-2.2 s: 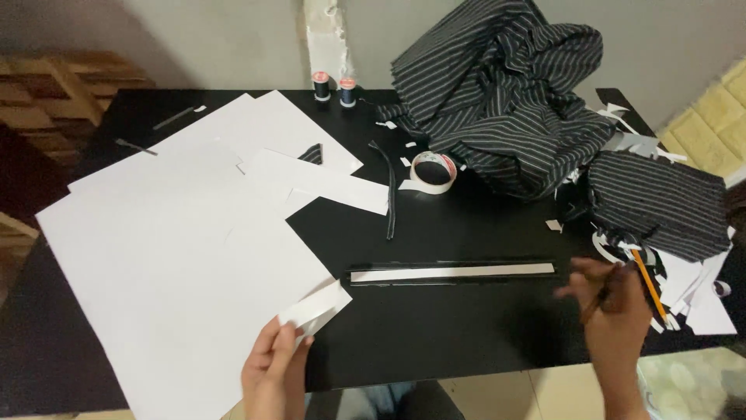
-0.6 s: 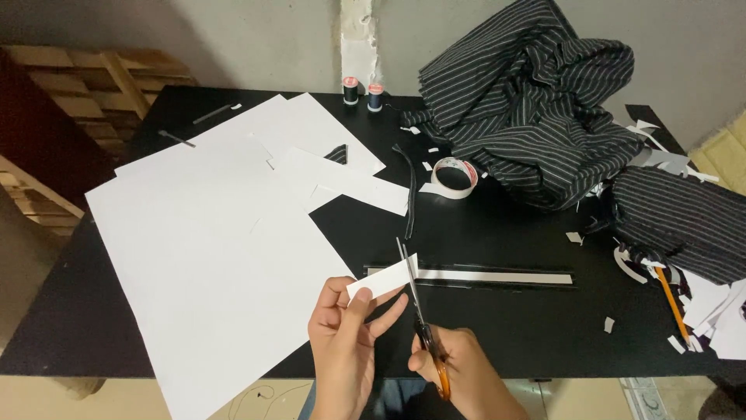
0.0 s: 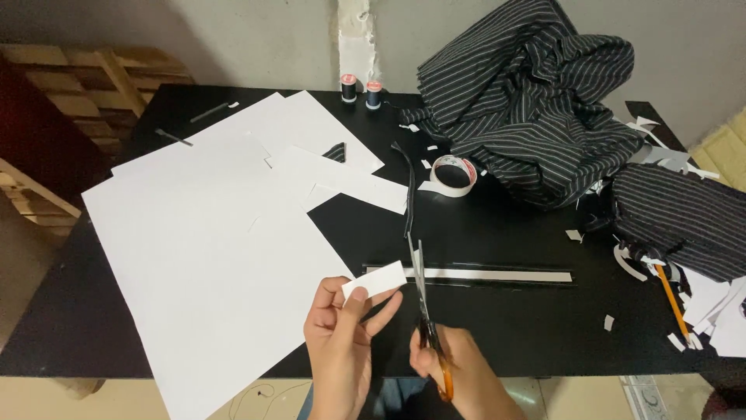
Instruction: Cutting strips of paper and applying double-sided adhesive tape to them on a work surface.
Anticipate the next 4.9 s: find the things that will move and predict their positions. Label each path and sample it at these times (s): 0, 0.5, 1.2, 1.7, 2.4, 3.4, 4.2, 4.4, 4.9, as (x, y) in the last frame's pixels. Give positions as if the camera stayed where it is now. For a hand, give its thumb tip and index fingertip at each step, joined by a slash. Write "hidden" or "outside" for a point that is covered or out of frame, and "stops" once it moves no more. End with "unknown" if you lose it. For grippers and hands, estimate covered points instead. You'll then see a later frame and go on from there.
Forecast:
orange and black scissors: (428, 324) (434, 322) (422, 335) (425, 335) (455, 211) stops
short strip of white double-sided tape: (374, 282) (326, 243) (365, 226) (365, 215) (330, 229) (346, 227) (353, 229) (345, 226) (362, 229)
small white tape piece: (417, 261) (405, 287) (390, 298) (382, 286) (366, 268) (368, 269) (367, 269) (368, 269) hidden
left hand: (358, 288)/(354, 298) (342, 270)/(315, 249) (380, 284)/(348, 233) (374, 282)/(346, 229) (321, 277)/(320, 245) (361, 292)/(352, 248) (362, 293)/(357, 250) (359, 292)/(352, 247) (369, 294)/(368, 257)
right hand: (417, 344)/(419, 367) (418, 358)/(461, 343) (407, 385)/(451, 366) (417, 379)/(455, 359) (456, 239)/(452, 228) (378, 267)/(379, 279) (378, 271)/(377, 277) (376, 272)/(378, 277) (370, 269)/(395, 266)

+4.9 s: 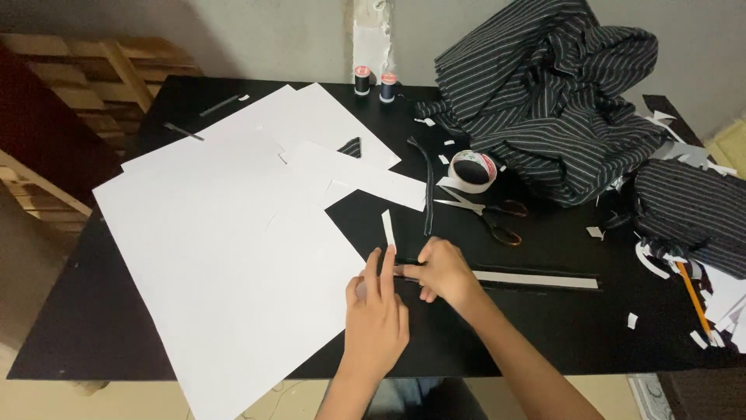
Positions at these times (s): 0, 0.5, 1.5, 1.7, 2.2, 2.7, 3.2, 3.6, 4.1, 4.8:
orange and black scissors: (481, 210) (481, 210) (550, 241) (496, 298) (464, 316) (463, 316) (464, 317) (464, 340) (494, 228) (471, 220)
short strip of white double-sided tape: (388, 230) (361, 230) (372, 258) (420, 260) (434, 270) (435, 270) (423, 276) (414, 236) (348, 224) (366, 243)
small white tape piece: hidden hidden hidden hidden hidden hidden (451, 260) (437, 291) (401, 245) (415, 274)
left hand: (396, 295)/(395, 258) (378, 295)/(366, 245) (362, 273)/(355, 270) (408, 271)/(399, 274) (426, 276)/(416, 275) (425, 275)/(416, 276) (422, 277)/(411, 274) (434, 284)/(408, 241) (362, 263)/(339, 234) (378, 286)/(357, 253)
right hand: (393, 269)/(417, 266) (469, 243)/(483, 258) (534, 265)/(540, 259) (502, 330)/(481, 335) (443, 345)/(457, 350) (445, 341)/(451, 353) (446, 346)/(461, 352) (451, 381)/(494, 364) (490, 259)/(512, 242) (423, 278)/(416, 278)

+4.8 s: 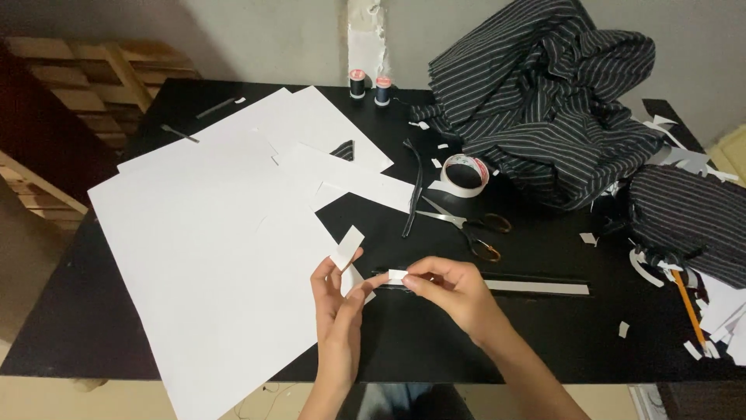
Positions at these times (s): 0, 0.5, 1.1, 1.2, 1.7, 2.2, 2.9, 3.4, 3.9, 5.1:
orange and black scissors: (463, 224) (463, 224) (463, 224) (463, 224) (463, 224) (463, 224) (463, 224) (486, 226) (445, 317) (449, 324)
short strip of white double-sided tape: (347, 246) (368, 249) (371, 247) (370, 246) (369, 247) (370, 248) (343, 254) (362, 261) (410, 260) (397, 264)
left hand: (358, 289)/(340, 256) (378, 299)/(369, 255) (378, 304)/(374, 260) (378, 303)/(374, 260) (378, 304)/(373, 260) (379, 305)/(376, 261) (337, 273)/(335, 267) (360, 269)/(345, 274) (407, 268)/(390, 272) (408, 274)/(395, 273)
right hand: (406, 281)/(400, 281) (414, 276)/(416, 291) (411, 278)/(415, 291) (412, 276)/(417, 292) (410, 276)/(418, 293) (412, 277)/(439, 288) (471, 242)/(478, 263) (503, 248)/(514, 229) (434, 348)/(441, 355) (440, 354)/(451, 360)

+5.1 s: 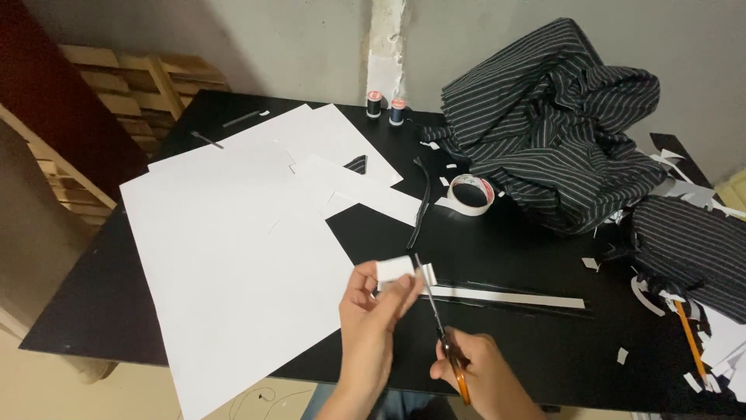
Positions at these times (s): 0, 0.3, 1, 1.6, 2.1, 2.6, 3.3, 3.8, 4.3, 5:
orange and black scissors: (444, 335) (443, 349) (477, 237) (469, 237) stops
short strip of white double-sided tape: (395, 268) (389, 258) (350, 249) (394, 275) (393, 274) (391, 274) (388, 274) (390, 275) (392, 280) (386, 281)
small white tape piece: (429, 274) (417, 291) (386, 256) (424, 274) (419, 286) (419, 285) (415, 284) (415, 286) hidden hidden
left hand: (404, 278)/(393, 276) (410, 283)/(379, 261) (339, 264)/(342, 254) (382, 285)/(387, 279) (403, 299)/(392, 278) (397, 294)/(392, 277) (396, 294)/(392, 277) (401, 297)/(394, 280) (405, 302)/(399, 283) (365, 286)/(381, 284)
right hand: (433, 363)/(443, 369) (426, 386)/(450, 383) (486, 259)/(499, 236) (437, 278)/(429, 284) (433, 289)/(435, 303) (433, 287)/(435, 300) (430, 286)/(435, 299) (428, 288)/(448, 301) (433, 287)/(454, 305) (485, 248)/(497, 227)

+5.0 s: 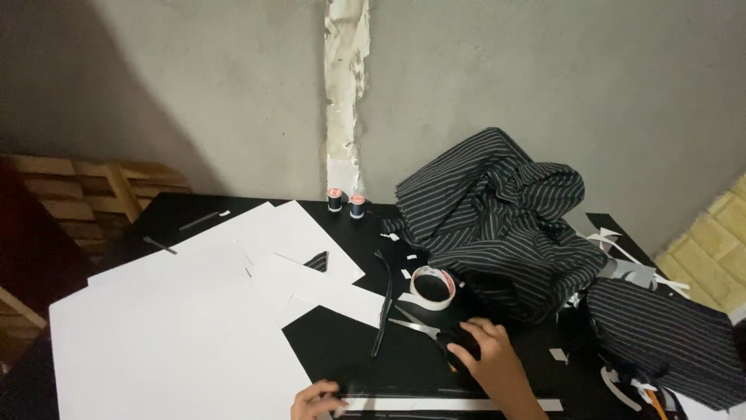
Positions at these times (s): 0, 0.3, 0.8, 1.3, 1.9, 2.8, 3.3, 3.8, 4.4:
orange and black scissors: (437, 334) (438, 333) (475, 352) outside outside outside (442, 347) (435, 346) (435, 346)
short strip of white double-sided tape: (348, 403) (346, 402) (352, 390) (394, 407) (391, 417) (353, 377) (332, 387) (374, 387) (365, 392)
small white tape piece: hidden hidden hidden hidden hidden (389, 409) (369, 405) outside (413, 408)
left hand: (326, 407)/(345, 400) (342, 407)/(339, 405) (347, 398)/(348, 386) outside/(347, 366) outside/(345, 377) outside/(326, 349) (300, 419)/(307, 363) (357, 410)/(346, 356) (371, 418)/(348, 370)
right hand: (453, 346)/(462, 321) (450, 349)/(460, 326) (483, 375)/(495, 353) outside outside outside (456, 374)/(463, 333) (415, 413)/(415, 417) (423, 405)/outside

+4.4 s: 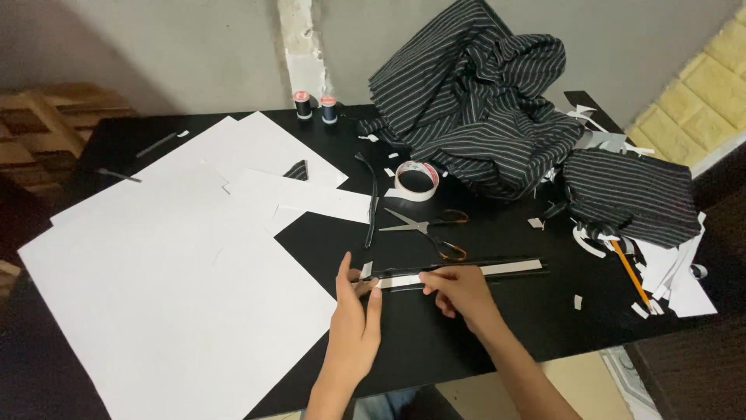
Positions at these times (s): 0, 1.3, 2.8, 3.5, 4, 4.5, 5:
orange and black scissors: (425, 229) (425, 229) (436, 227) (427, 322) (421, 320) (419, 321) (451, 295)
short strip of white double-sided tape: (366, 270) (366, 270) (345, 270) (392, 269) (389, 269) (370, 279) (302, 265)
small white tape piece: hidden hidden hidden hidden hidden (393, 257) (336, 261)
left hand: (375, 287)/(347, 255) (379, 288)/(351, 256) (339, 278)/(342, 274) (383, 278)/(388, 271) (381, 277)/(383, 271) (368, 278)/(374, 282) (323, 267)/(309, 264)
right hand: (419, 276)/(425, 292) (416, 276)/(424, 285) (455, 242)/(457, 217) (409, 349)/(427, 353) (417, 345)/(439, 360) (418, 347)/(433, 361) (434, 326)/(466, 311)

